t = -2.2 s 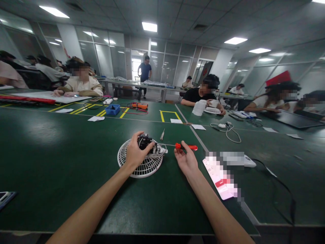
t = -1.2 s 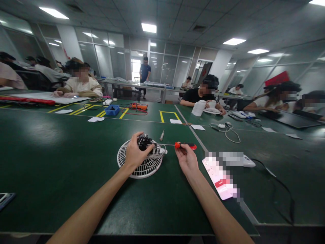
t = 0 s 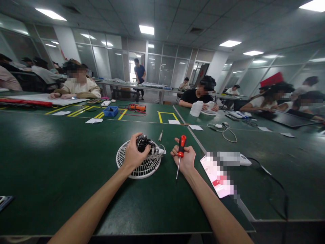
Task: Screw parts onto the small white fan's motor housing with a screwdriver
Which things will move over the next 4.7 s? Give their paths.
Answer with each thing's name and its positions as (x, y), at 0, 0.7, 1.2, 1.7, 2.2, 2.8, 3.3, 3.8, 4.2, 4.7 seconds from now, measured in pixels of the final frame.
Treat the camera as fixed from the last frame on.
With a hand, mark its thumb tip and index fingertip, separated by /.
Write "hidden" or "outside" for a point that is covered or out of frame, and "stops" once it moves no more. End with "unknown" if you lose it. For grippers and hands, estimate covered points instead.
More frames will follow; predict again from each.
small white fan grille with black motor: (140, 156) (141, 156) (140, 156) (141, 157) (134, 157) (101, 155) (68, 157) (61, 159) stops
left hand: (148, 145)/(142, 134) (148, 145)/(142, 134) (148, 145)/(142, 134) (148, 145)/(142, 134) (141, 146)/(136, 133) (104, 143)/(99, 133) (73, 141)/(65, 133) (71, 146)/(72, 143) (76, 142)/(73, 141) (75, 143)/(74, 141)
right hand: (183, 146)/(177, 139) (182, 146)/(176, 138) (172, 143)/(175, 140) (172, 143)/(175, 143) (173, 151)/(177, 141) (173, 151)/(174, 146) (178, 151)/(179, 146) stops

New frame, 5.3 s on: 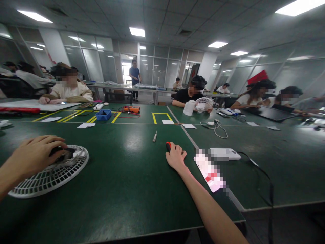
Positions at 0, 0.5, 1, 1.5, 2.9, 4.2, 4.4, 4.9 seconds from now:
small white fan grille with black motor: (50, 168) (47, 168) (47, 168) (47, 168) (60, 164) (130, 155) stops
left hand: (62, 150)/(64, 149) (96, 150)/(99, 150) (142, 160)/(144, 156) (152, 168)/(152, 156) (75, 144)/(52, 136) (139, 144)/(135, 129) (139, 144)/(138, 133) (139, 144)/(134, 130)
right hand: (169, 153)/(170, 144) (169, 153)/(170, 143) (169, 154)/(167, 142) (164, 153)/(165, 144) (141, 166)/(144, 153) (156, 151)/(151, 150) stops

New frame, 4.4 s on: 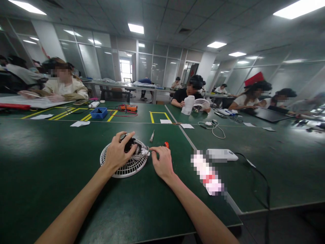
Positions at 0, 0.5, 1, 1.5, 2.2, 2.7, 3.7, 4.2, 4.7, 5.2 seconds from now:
left hand: (135, 144)/(134, 132) (135, 144)/(130, 129) (138, 146)/(129, 128) (142, 154)/(148, 144) (145, 155)/(148, 154) (137, 153)/(139, 153) (138, 152)/(139, 150) (139, 151)/(140, 150) (138, 150)/(141, 148) (136, 150)/(139, 147)
right hand: (153, 151)/(148, 151) (154, 151)/(148, 151) (155, 152)/(151, 144) (152, 155)/(152, 140) (150, 157)/(148, 141) (165, 150)/(169, 144) (171, 139)/(175, 140) (170, 140)/(175, 140) (171, 140)/(175, 138) (169, 144)/(171, 138)

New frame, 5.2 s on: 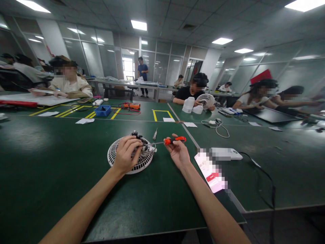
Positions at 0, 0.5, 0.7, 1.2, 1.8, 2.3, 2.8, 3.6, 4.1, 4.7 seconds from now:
left hand: (140, 147)/(143, 145) (143, 147)/(138, 131) (142, 144)/(134, 128) (140, 142)/(134, 129) (139, 142)/(133, 131) stops
right hand: (173, 142)/(175, 136) (174, 137)/(177, 139) (174, 138)/(179, 140) (173, 139)/(178, 142) (173, 140)/(178, 142) (173, 141)/(177, 142) (173, 141)/(178, 143) (173, 138)/(174, 142) stops

